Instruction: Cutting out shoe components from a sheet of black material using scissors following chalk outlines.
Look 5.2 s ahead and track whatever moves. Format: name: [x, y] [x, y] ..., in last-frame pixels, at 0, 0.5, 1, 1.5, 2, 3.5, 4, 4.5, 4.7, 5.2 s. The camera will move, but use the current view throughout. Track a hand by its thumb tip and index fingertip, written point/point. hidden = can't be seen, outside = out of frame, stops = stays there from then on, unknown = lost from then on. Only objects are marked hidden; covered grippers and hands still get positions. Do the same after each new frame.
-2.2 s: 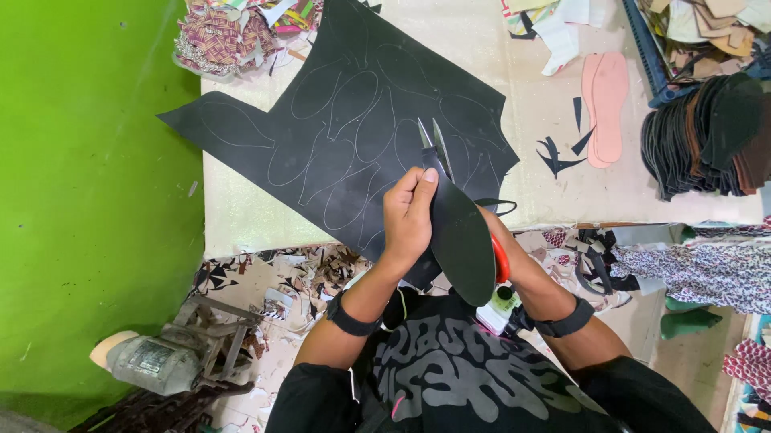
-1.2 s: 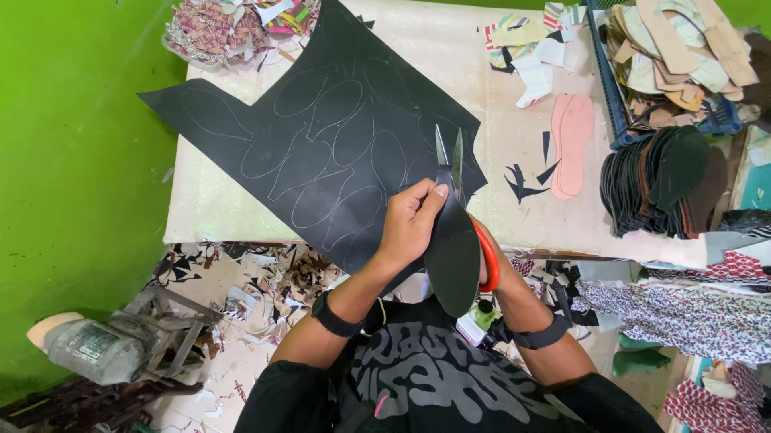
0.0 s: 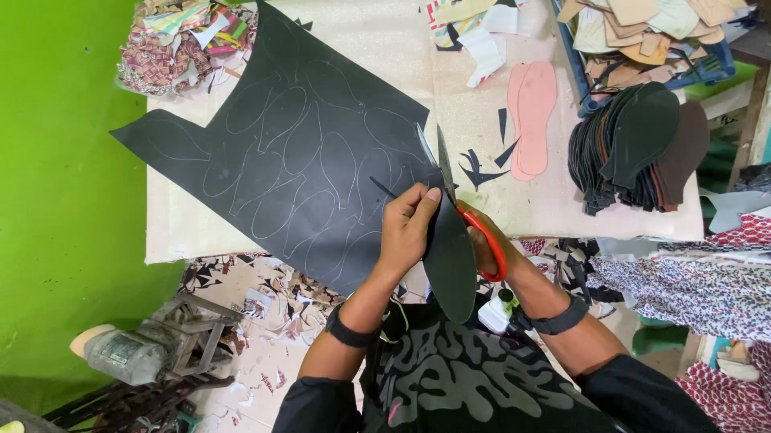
scissors with red and yellow handles: [457, 202] [460, 200] [470, 173] [493, 202] [474, 223] [464, 226] [462, 230] [466, 204] [466, 199] [456, 195]
black teardrop-shaped shoe piece: [449, 255] [454, 254] [454, 241] [401, 228] [388, 245] [392, 257] [386, 261] [387, 257] [393, 249] [360, 243]
left hand: [435, 192]/[430, 215] [440, 189]/[434, 214] [429, 188]/[425, 209] [404, 170]/[404, 185] [420, 185]/[416, 188] [425, 197]/[421, 201] [423, 201]/[417, 206] [414, 196]/[413, 201] [405, 193]/[408, 197] [341, 202]/[346, 192]
right hand: [463, 226]/[443, 216] [478, 232]/[447, 219] [485, 203]/[456, 189] [497, 230]/[491, 216] [484, 237]/[460, 229] [484, 255]/[454, 242] [473, 255]/[454, 244] [464, 229]/[459, 222] [460, 226]/[473, 207] [463, 212]/[480, 196]

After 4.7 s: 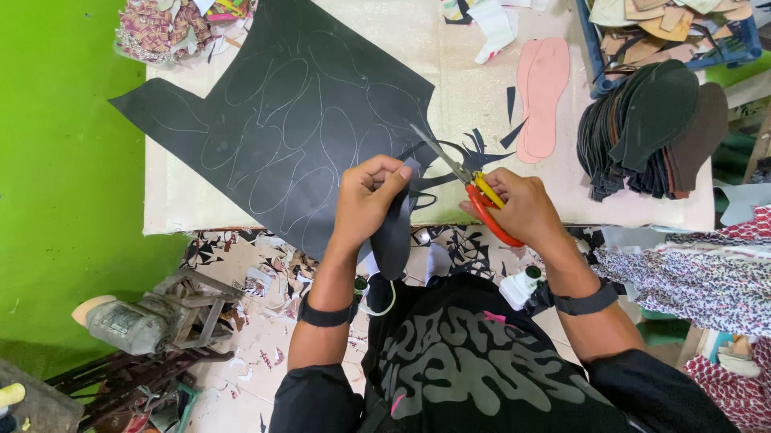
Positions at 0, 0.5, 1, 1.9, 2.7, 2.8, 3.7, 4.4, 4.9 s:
scissors with red and yellow handles: [471, 182] [462, 179] [427, 139] [382, 152] [376, 164] [376, 164] [376, 164] [376, 164] [384, 157]
black teardrop-shaped shoe piece: [394, 231] [361, 225] [322, 211] [358, 190] [555, 172] [577, 176] [635, 144] [615, 117] hidden
left hand: [407, 172]/[410, 177] [342, 182]/[348, 171] [301, 166]/[306, 162] [337, 157]/[336, 152] [493, 163]/[489, 162] [519, 168]/[514, 171] [584, 172]/[563, 180] [311, 171]/[310, 178] [258, 214]/[255, 217]
right hand: [464, 210]/[478, 191] [468, 196]/[486, 181] [418, 159]/[423, 150] [399, 173]/[404, 150] [602, 168]/[614, 160] [632, 166]/[646, 160] [684, 115]/[703, 107] [410, 159]/[411, 148] [401, 183]/[404, 153]

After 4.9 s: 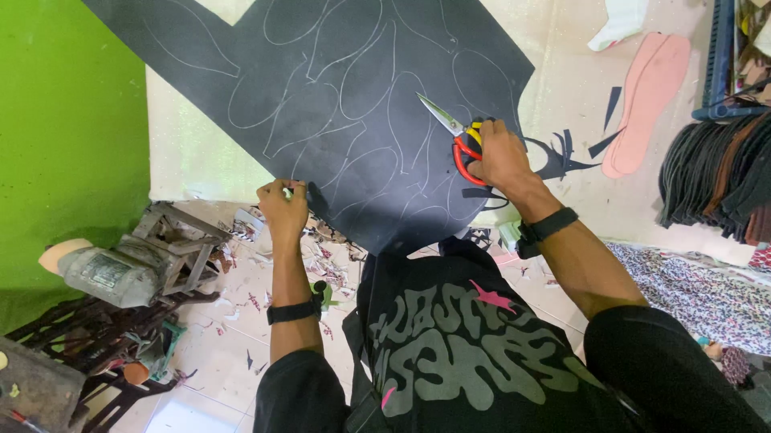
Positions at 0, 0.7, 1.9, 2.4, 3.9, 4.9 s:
scissors with red and yellow handles: [461, 135] [509, 127] [511, 194] [513, 204] [664, 145] [626, 173]
large black sheet with chalk outlines: [355, 102] [349, 101] [365, 114] [367, 115] outside [470, 93]
left hand: [301, 183]/[295, 185] [338, 223]/[331, 229] [357, 216]/[355, 205] [335, 195]/[342, 194] outside [328, 120]/[334, 117]
right hand: [474, 166]/[484, 131] [503, 148]/[497, 145] [500, 214]/[513, 199] [503, 220]/[510, 211] [651, 148]/[638, 150] [612, 177]/[611, 182]

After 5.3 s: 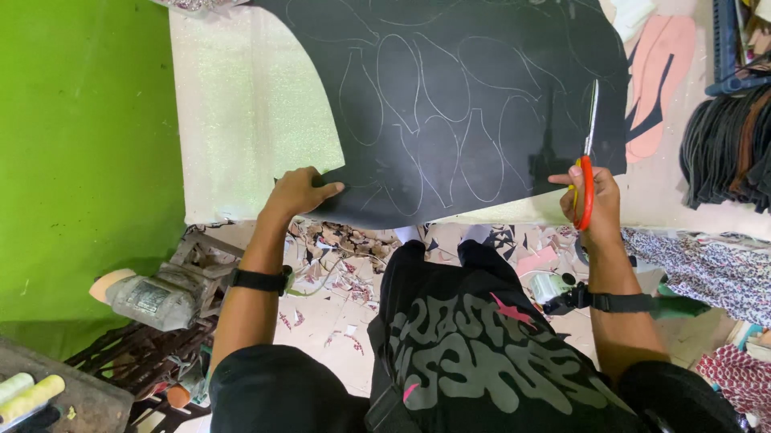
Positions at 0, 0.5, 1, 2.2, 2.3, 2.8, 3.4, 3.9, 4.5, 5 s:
scissors with red and yellow handles: [585, 161] [518, 193] [484, 220] [432, 253] [425, 265] [416, 274] [406, 269] [396, 264] [392, 269] [398, 258]
large black sheet with chalk outlines: [464, 102] [455, 121] [466, 124] [475, 138] [478, 142] [460, 145] [460, 152] [456, 145] [457, 146] [464, 149]
left hand: [337, 185]/[315, 180] [301, 224]/[295, 210] [295, 234]/[296, 226] [343, 244]/[347, 232] [365, 237]/[369, 228] [365, 229]/[369, 229] [371, 222]/[375, 223] [374, 232]/[376, 231] [373, 231]/[374, 228] [382, 234]/[385, 235]
right hand: [576, 166]/[578, 172] [515, 199]/[506, 200] [483, 234]/[480, 226] [434, 262]/[431, 264] [431, 272]/[423, 274] [424, 277]/[405, 282] [419, 269]/[392, 277] [403, 264]/[387, 279] [394, 272]/[386, 289] [400, 259]/[391, 278]

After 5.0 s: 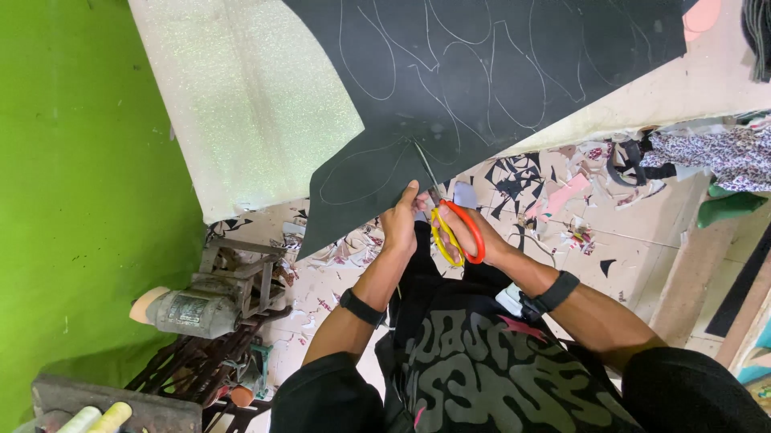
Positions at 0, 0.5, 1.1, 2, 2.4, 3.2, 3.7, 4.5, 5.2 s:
scissors with red and yellow handles: [441, 204] [440, 194] [435, 189] [435, 184] [434, 173] [433, 163] [449, 143] [456, 101] [433, 104]
large black sheet with chalk outlines: [492, 66] [495, 62] [489, 60] [469, 62] [460, 69] [452, 59] [465, 35] outside outside
left hand: [415, 184]/[418, 185] [417, 183]/[420, 190] [415, 184]/[416, 205] [410, 189]/[411, 211] [412, 193]/[412, 212] [385, 188]/[384, 187] [395, 180]/[395, 178] [391, 173]/[381, 169] [387, 172]/[376, 165]
right hand: [444, 205]/[436, 228] [442, 193]/[434, 220] [438, 185]/[426, 212] [437, 185]/[434, 206] [436, 172]/[437, 195] [434, 164]/[438, 181] [454, 143]/[460, 164] [466, 99]/[489, 114] [441, 103]/[449, 119]

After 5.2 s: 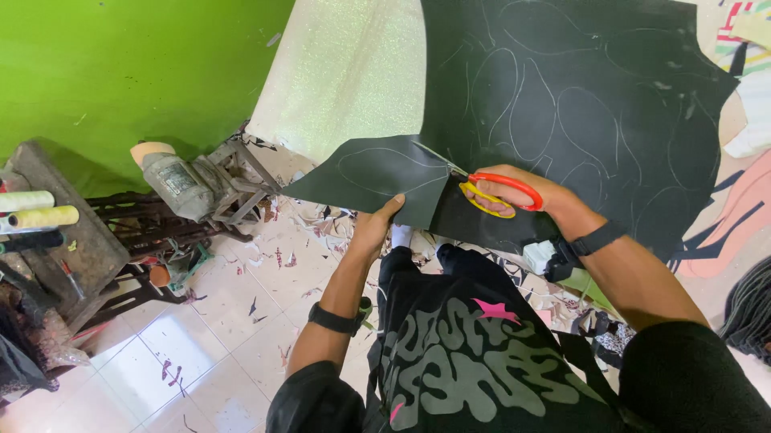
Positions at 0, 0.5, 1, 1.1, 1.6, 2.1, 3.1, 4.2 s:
scissors with red and yellow handles: [470, 179] [467, 171] [468, 166] [467, 164] [464, 156] [456, 154] [474, 155] [470, 158]
large black sheet with chalk outlines: [566, 126] [591, 115] stops
pointed black piece with one chalk outline: [376, 177] [379, 173] [390, 173] [393, 172] [398, 170] [400, 174] [422, 188] [415, 194]
left hand: [400, 198]/[396, 186] [404, 197]/[401, 187] [411, 196]/[406, 187] [415, 198]/[409, 190] [419, 197]/[413, 188] [420, 202]/[417, 194] [434, 223]/[430, 210] [411, 236]/[410, 220]
right hand: [476, 184]/[472, 198] [471, 178]/[472, 194] [470, 177]/[473, 185] [473, 175]/[474, 183] [469, 164]/[475, 175] [461, 162]/[471, 174] [480, 164]/[480, 173] [473, 173]/[480, 177]

